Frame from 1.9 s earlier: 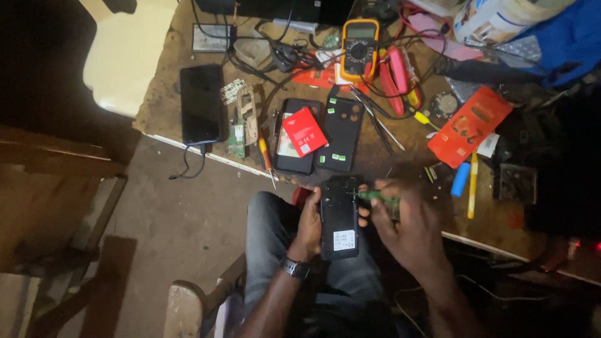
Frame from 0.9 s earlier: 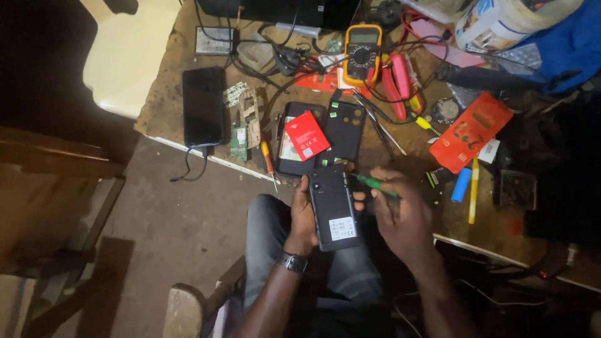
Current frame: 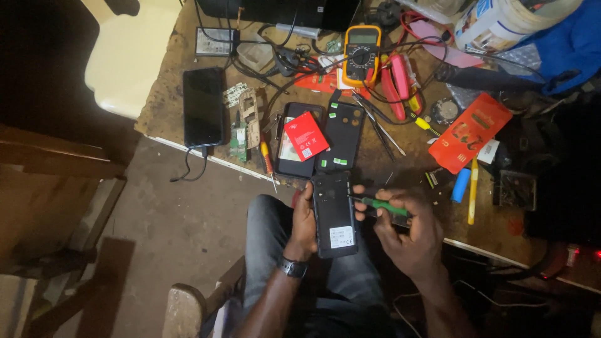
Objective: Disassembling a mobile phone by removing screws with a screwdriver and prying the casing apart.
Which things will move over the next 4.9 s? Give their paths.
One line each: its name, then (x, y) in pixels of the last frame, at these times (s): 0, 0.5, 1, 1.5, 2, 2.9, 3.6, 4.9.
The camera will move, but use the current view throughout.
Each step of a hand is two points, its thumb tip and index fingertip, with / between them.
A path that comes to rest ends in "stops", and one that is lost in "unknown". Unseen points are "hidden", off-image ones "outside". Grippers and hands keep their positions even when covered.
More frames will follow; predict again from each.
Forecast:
green-handled screwdriver: (378, 205) (368, 211) (374, 207) (374, 206) (376, 205) (376, 210) (375, 209) (369, 178)
left hand: (307, 183)/(361, 189) (314, 194)/(339, 189) (313, 191)/(361, 195) (312, 190)/(361, 195) (311, 191)/(359, 194) (307, 193)/(357, 198) (309, 192)/(358, 199) (312, 182)/(348, 181)
right hand: (383, 209)/(392, 203) (377, 220)/(373, 213) (382, 214)/(386, 209) (376, 210)/(391, 204) (372, 214)/(386, 202) (382, 219)/(390, 210) (380, 218)/(385, 206) (374, 185)/(378, 182)

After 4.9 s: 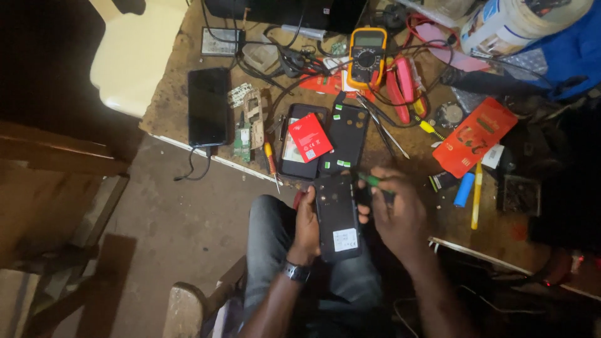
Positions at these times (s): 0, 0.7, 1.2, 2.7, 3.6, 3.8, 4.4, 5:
black phone with white label: (337, 218) (340, 223) (342, 228) (343, 229) (344, 230) (342, 230) (342, 230) (340, 212)
green-handled screwdriver: (373, 181) (371, 216) (375, 219) (372, 219) (370, 221) (366, 221) (374, 221) (373, 183)
left hand: (316, 183)/(351, 183) (319, 187)/(356, 179) (318, 192)/(356, 183) (322, 199)/(339, 196) (323, 198)/(346, 198) (322, 199)/(344, 196) (321, 196)/(353, 190) (322, 179)/(351, 176)
right hand: (377, 188)/(382, 185) (375, 223)/(388, 211) (376, 226)/(386, 215) (381, 233)/(377, 219) (376, 231)/(378, 224) (379, 234)/(373, 226) (378, 230)/(380, 223) (374, 192)/(377, 193)

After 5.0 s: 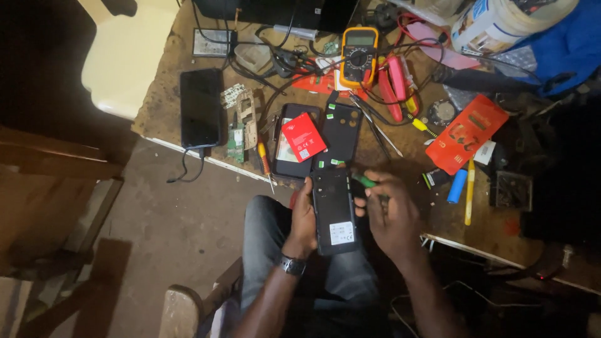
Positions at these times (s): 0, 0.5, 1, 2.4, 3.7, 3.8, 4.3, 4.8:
black phone with white label: (334, 211) (338, 223) (340, 229) (340, 230) (338, 229) (338, 230) (334, 213) (335, 220)
green-handled screwdriver: (367, 182) (366, 214) (359, 223) (350, 221) (360, 222) (371, 215) (364, 185) (357, 235)
left hand: (316, 179)/(345, 175) (315, 189)/(350, 177) (316, 194)/(350, 182) (318, 199)/(335, 195) (314, 196)/(342, 191) (312, 196)/(352, 189) (308, 178)/(347, 174) (309, 187)/(349, 177)
right hand: (368, 191)/(371, 192) (370, 223)/(384, 215) (363, 232)/(374, 225) (373, 239)/(362, 226) (374, 235)/(376, 232) (380, 228)/(388, 220) (371, 196)/(369, 193) (363, 243)/(367, 232)

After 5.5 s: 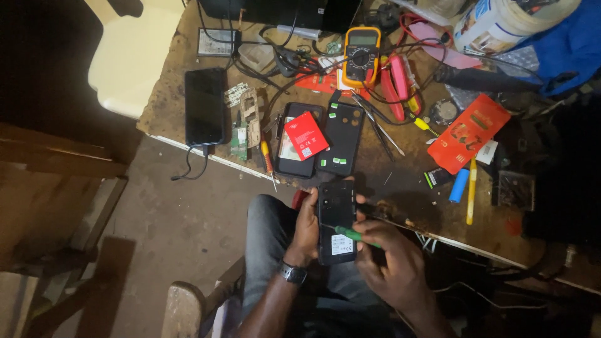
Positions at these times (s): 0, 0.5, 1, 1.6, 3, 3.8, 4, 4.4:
black phone with white label: (337, 223) (337, 221) (337, 223) (338, 224) (337, 224) (332, 212) (332, 210) (331, 220)
green-handled screwdriver: (350, 234) (344, 233) (354, 231) (351, 232) (351, 232) (364, 184) (374, 188) (388, 221)
left hand: (315, 188)/(351, 180) (317, 191)/(349, 182) (317, 192)/(348, 181) (316, 192)/(348, 181) (314, 190)/(349, 183) (304, 180)/(349, 180) (303, 178)/(352, 183) (303, 186)/(350, 184)
right hand: (362, 244)/(362, 237) (348, 247)/(347, 241) (355, 232)/(365, 228) (352, 235)/(363, 231) (353, 241)/(361, 236) (368, 195)/(371, 185) (378, 198)/(378, 184) (389, 224)/(402, 220)

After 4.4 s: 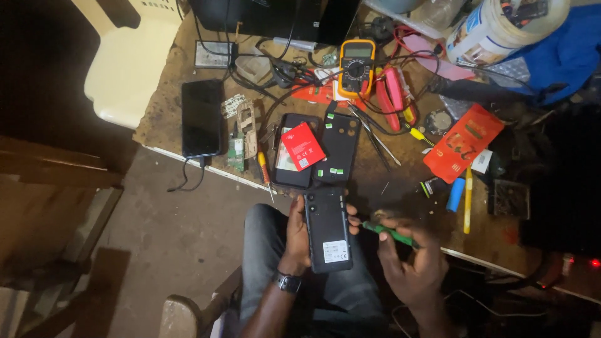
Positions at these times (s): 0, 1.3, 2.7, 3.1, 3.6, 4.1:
green-handled screwdriver: (385, 231) (376, 223) (370, 226) (368, 227) (366, 189) (369, 196)
right hand: (386, 235)/(399, 230) (371, 227)/(384, 217) (370, 233)/(379, 228) (377, 238)/(376, 228) (368, 196)/(372, 194) (374, 205)/(378, 205)

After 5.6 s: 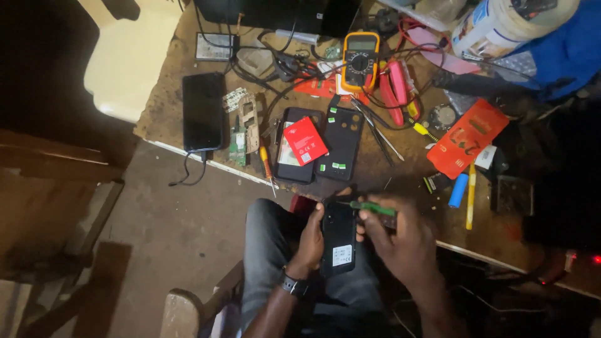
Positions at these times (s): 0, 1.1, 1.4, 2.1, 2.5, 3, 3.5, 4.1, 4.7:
black phone with white label: (338, 237) (338, 235) (338, 235) (338, 234) (333, 221) (330, 223) (330, 233) (327, 227) (328, 224)
green-handled screwdriver: (369, 207) (364, 206) (365, 205) (385, 203) (366, 188) (393, 217) (389, 237) (385, 251) (384, 245)
left hand: (319, 204)/(348, 191) (318, 203)/(347, 188) (318, 202)/(347, 190) (317, 201)/(347, 189) (313, 191)/(346, 184) (304, 189)/(357, 202) (303, 202)/(350, 203) (298, 199)/(345, 196) (295, 198)/(355, 205)
right hand: (365, 218)/(381, 203) (365, 217)/(369, 206) (367, 214)/(375, 202) (387, 211)/(400, 201) (368, 193)/(373, 190) (396, 222)/(409, 214) (392, 238)/(398, 230) (388, 249)/(393, 241) (389, 242)/(391, 235)

